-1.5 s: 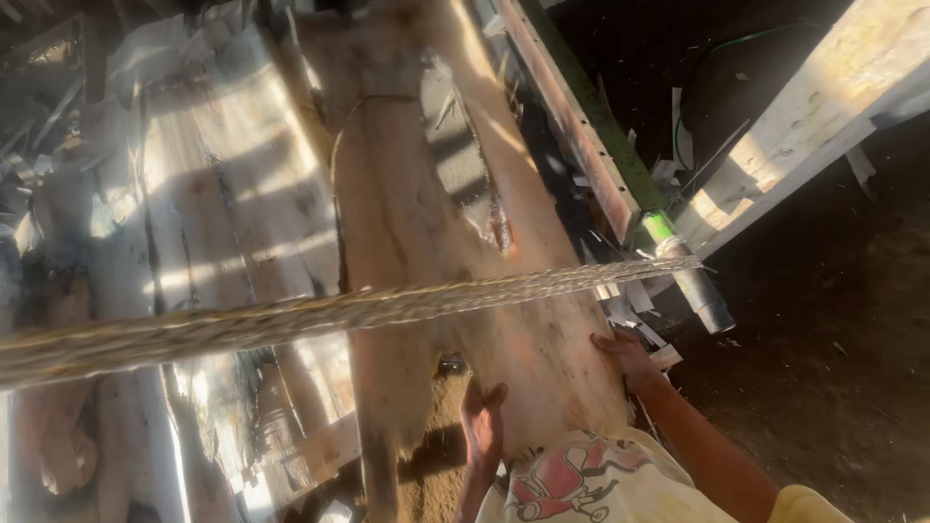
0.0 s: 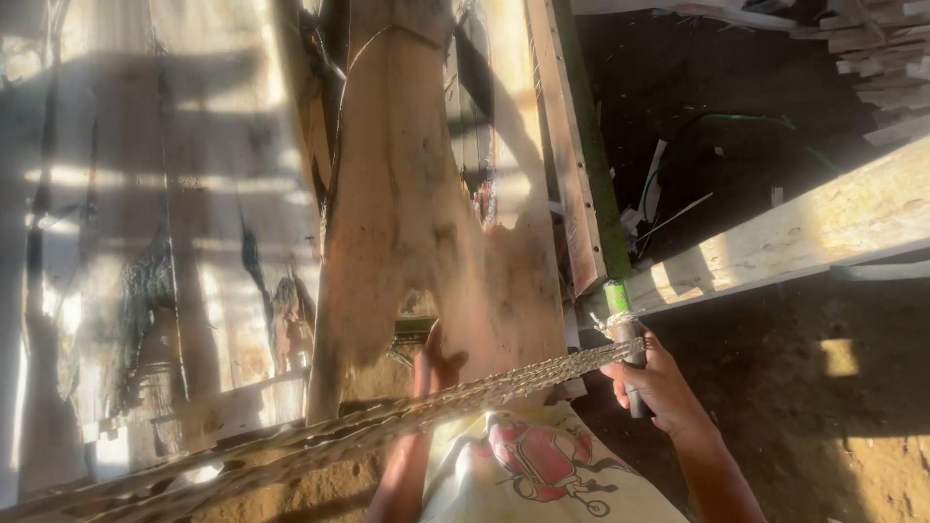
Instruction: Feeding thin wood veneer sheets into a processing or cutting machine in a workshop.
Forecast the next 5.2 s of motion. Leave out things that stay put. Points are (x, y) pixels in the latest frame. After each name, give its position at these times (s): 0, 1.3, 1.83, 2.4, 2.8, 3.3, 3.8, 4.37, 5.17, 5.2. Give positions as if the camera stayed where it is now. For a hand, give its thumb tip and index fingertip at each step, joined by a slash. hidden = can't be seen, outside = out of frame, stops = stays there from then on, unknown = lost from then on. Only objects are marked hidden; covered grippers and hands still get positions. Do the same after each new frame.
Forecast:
ragged wood veneer sheet: (421, 189) (421, 130) (423, 158) (416, 149) (421, 151) (424, 160) (427, 123) (419, 159) (436, 167) (437, 165)
green cutter blade lever with rope-tied handle: (584, 145) (577, 150) (586, 152) (581, 155) (571, 162) (560, 182) (567, 147) (575, 155) (594, 136) (594, 135)
thin curved wood sliver: (341, 109) hidden hidden hidden hidden hidden (351, 56) (349, 88) (362, 76) (362, 75)
left hand: (461, 356)/(446, 317) (468, 243)/(446, 209) (462, 289)/(441, 253) (466, 267)/(450, 228) (462, 267)/(448, 229) (458, 271)/(441, 237) (443, 267)/(433, 238) (397, 317)/(380, 292) (467, 355)/(453, 315) (469, 354)/(455, 311)
right hand: (607, 365)/(614, 335) (609, 355)/(610, 329) (619, 350)/(627, 319) (613, 351)/(615, 327) (603, 351)/(609, 331) (570, 361)/(579, 346) (587, 360)/(597, 345) (596, 357)/(609, 345) (632, 341)/(626, 319) (631, 342)/(626, 320)

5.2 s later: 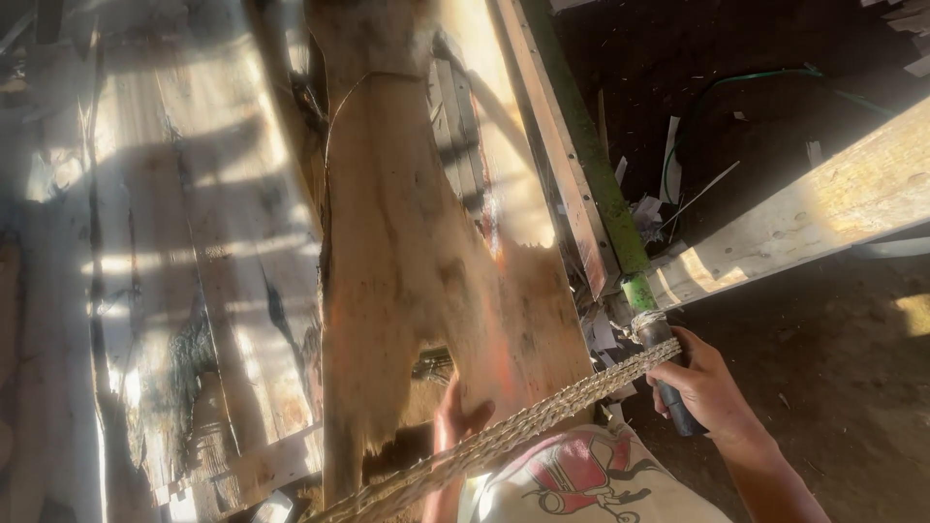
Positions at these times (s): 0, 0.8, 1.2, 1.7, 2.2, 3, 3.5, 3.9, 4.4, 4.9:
ragged wood veneer sheet: (421, 218) (422, 234) (436, 232) (466, 215) (467, 204) (468, 198) (463, 191) stops
green cutter blade lever with rope-tied handle: (577, 145) (576, 148) (576, 153) (586, 130) (591, 121) (604, 132) (613, 145) (608, 137) (594, 149) (570, 151)
thin curved wood sliver: (328, 153) (322, 177) (338, 166) (388, 143) (396, 131) (409, 111) (414, 101) (415, 102) (419, 102) (384, 101)
left hand: (490, 401)/(469, 359) (484, 451)/(460, 408) (500, 420)/(482, 383) (497, 402)/(475, 375) (509, 386)/(486, 357) (513, 352)/(490, 325) (512, 354)/(477, 319) (506, 358)/(478, 329) (502, 356)/(479, 330) (508, 349)/(483, 326)
right hand: (654, 366)/(646, 340) (658, 367)/(647, 337) (641, 370)/(633, 346) (629, 379)/(623, 346) (637, 383)/(633, 354) (647, 388)/(645, 348) (646, 390)/(656, 348) (643, 388)/(653, 343) (628, 399)/(646, 353) (635, 394)/(647, 346)

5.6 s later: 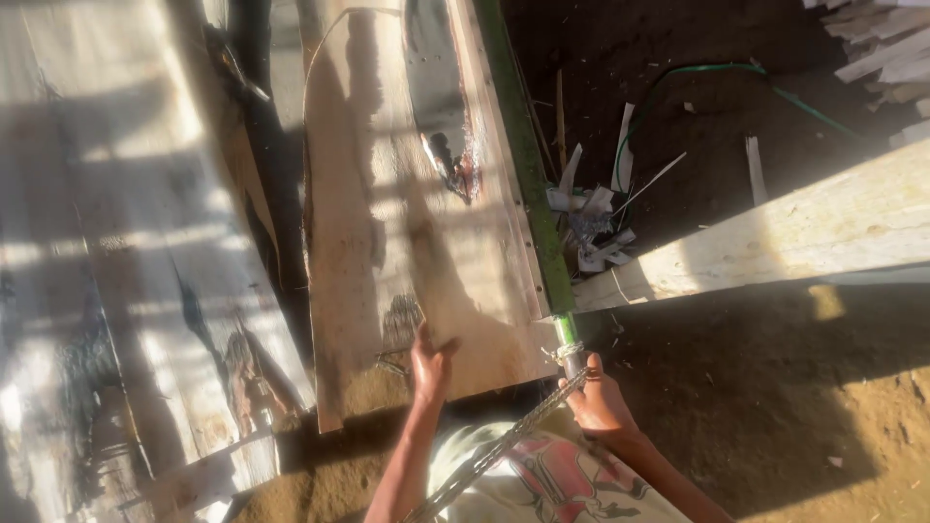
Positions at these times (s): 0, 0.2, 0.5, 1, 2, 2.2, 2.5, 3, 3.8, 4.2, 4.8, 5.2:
ragged wood veneer sheet: (407, 174) (395, 162) (392, 160) (395, 150) (397, 146) (404, 148) (403, 159) (396, 135) (397, 146) (389, 147) (423, 200) (443, 211)
green cutter blade lever with rope-tied handle: (520, 153) (518, 153) (496, 145) (513, 154) (509, 127) (515, 133) (513, 156) (522, 119) (518, 141) (514, 133) (515, 134) (510, 144)
thin curved wood sliver: (307, 123) (300, 97) (314, 75) (339, 64) (350, 64) (356, 70) (335, 88) (307, 105) (304, 125) (296, 108) (331, 147) (358, 171)
left hand: (454, 339)/(439, 314) (454, 321)/(436, 293) (446, 307)/(427, 278) (445, 309)/(426, 279) (446, 305)/(417, 281) (444, 308)/(431, 298) (439, 313)/(423, 293) (383, 304)/(338, 303) (354, 264)/(348, 255) (352, 270)/(344, 246) (421, 376)/(412, 347) (438, 357)/(418, 326)
right hand: (562, 380)/(575, 367) (567, 394)/(578, 372) (554, 400)/(574, 370) (549, 405)/(572, 386) (554, 406)/(571, 387) (561, 404)/(582, 379) (573, 394)/(593, 369) (589, 374)/(594, 355) (596, 372)/(590, 345) (601, 376)/(598, 338) (598, 378)/(594, 344) (599, 376)/(595, 347)

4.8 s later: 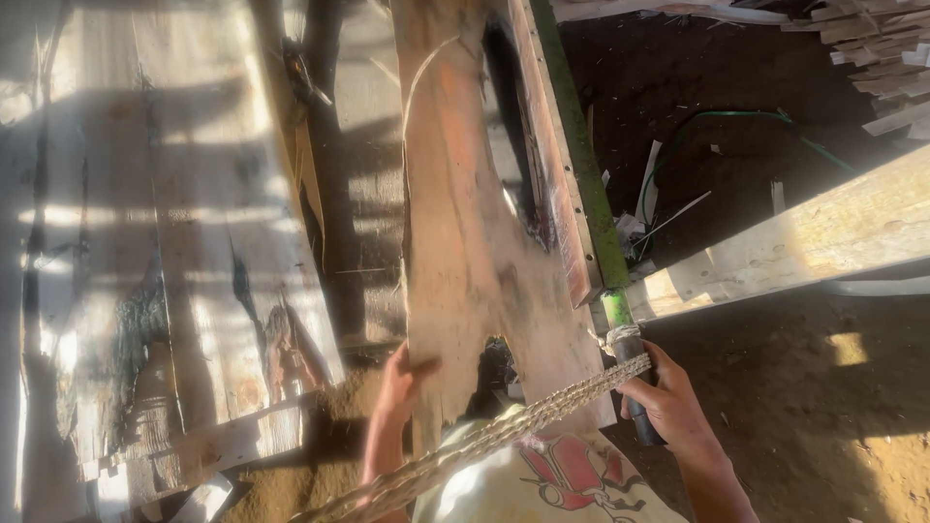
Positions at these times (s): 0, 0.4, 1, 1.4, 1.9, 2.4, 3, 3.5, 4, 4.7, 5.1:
ragged wood veneer sheet: (472, 196) (483, 213) (492, 174) (489, 180) (484, 185) (480, 168) (488, 172) (469, 170) (448, 170) (451, 185) (461, 194)
green cutter blade lever with rope-tied handle: (573, 145) (564, 155) (566, 157) (569, 184) (551, 186) (558, 186) (562, 188) (555, 182) (571, 176) (561, 155) (561, 155)
thin curved wood sliver: (405, 131) (418, 161) (428, 133) (430, 160) (426, 168) (426, 161) (432, 162) (421, 158) (400, 138) (406, 143) (414, 141)
left hand: (441, 362)/(434, 335) (455, 351)/(438, 320) (463, 309)/(452, 282) (468, 301)/(457, 276) (466, 304)/(457, 279) (462, 271)/(451, 249) (465, 263)/(455, 240) (449, 276)/(442, 252) (418, 308)/(391, 282) (429, 283)/(396, 266) (421, 222)/(398, 216)
right hand: (620, 377)/(617, 349) (622, 377)/(618, 351) (627, 375)/(624, 345) (613, 377)/(615, 353) (598, 377)/(606, 361) (607, 372)/(616, 355) (606, 374)/(615, 360) (601, 372)/(605, 354) (599, 360)/(602, 343) (540, 379)/(540, 361) (552, 399)/(556, 380)

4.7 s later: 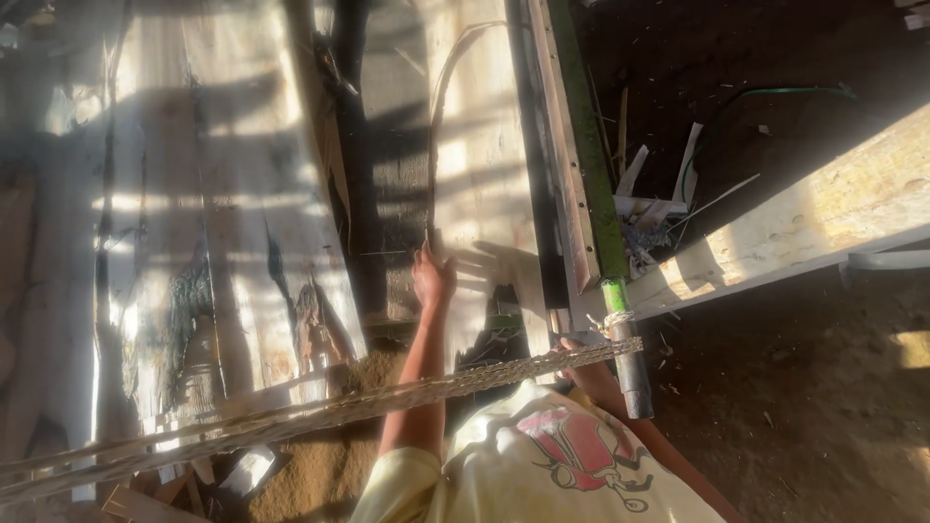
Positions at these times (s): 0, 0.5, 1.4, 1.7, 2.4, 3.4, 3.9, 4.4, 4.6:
ragged wood veneer sheet: (480, 160) (493, 170) (504, 182) (482, 149) (496, 171) (496, 157) (512, 151) (508, 149) (500, 148)
green cutter blade lever with rope-tied handle: (581, 145) (581, 145) (581, 145) (581, 145) (581, 145) (585, 123) (583, 111) (585, 113) (590, 106)
thin curved wood sliver: (436, 116) (448, 116) (216, 157) (578, 22) hidden hidden hidden hidden hidden
left hand: (454, 256)/(424, 238) (451, 197)/(430, 190) (228, 168)/(227, 159) (725, 102)/(729, 6) (458, 293)/(454, 286) (473, 291)/(467, 266) (474, 312)/(471, 284) (483, 293)/(482, 275) (487, 288)/(482, 269)
right hand: (560, 356)/(562, 339) (571, 377)/(578, 358) (574, 388)/(570, 378) (558, 379)/(559, 360) (575, 337)/(571, 316) (598, 342)/(597, 331) (601, 344)/(607, 308) (586, 349)/(592, 314) (585, 348)/(592, 311)

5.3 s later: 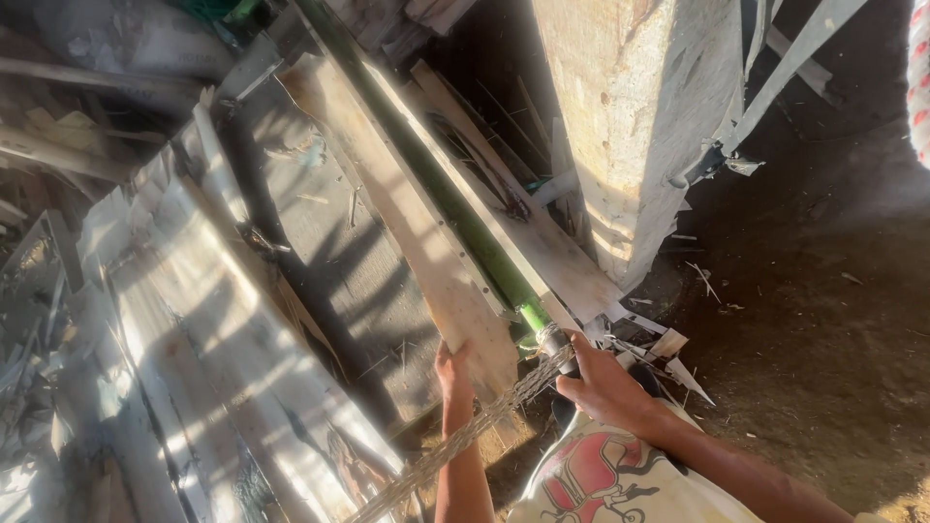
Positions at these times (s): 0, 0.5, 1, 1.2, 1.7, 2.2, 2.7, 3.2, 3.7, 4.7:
ragged wood veneer sheet: (407, 225) (415, 219) (420, 189) (424, 214) (419, 221) (429, 231) (422, 235) (394, 208) (401, 221) (395, 215)
green cutter blade lever with rope-tied handle: (429, 167) (439, 172) (439, 198) (424, 218) (432, 223) (418, 232) (418, 206) (418, 206) (418, 206) (381, 206)
left hand: (470, 342)/(462, 329) (471, 342)/(461, 328) (472, 319)/(458, 301) (480, 329)/(465, 308) (487, 326)/(469, 305) (480, 330)/(467, 314) (469, 343)/(461, 329) (464, 340)/(456, 330) (466, 342)/(459, 334) (482, 370)/(460, 344)
right hand: (559, 381)/(564, 338) (561, 382)/(571, 346) (591, 357)/(592, 327) (592, 356)/(589, 330) (606, 344)/(608, 317) (592, 340)/(586, 316) (528, 308)/(521, 311) (590, 322)/(614, 310) (590, 313)/(613, 297) (544, 384)/(538, 309)

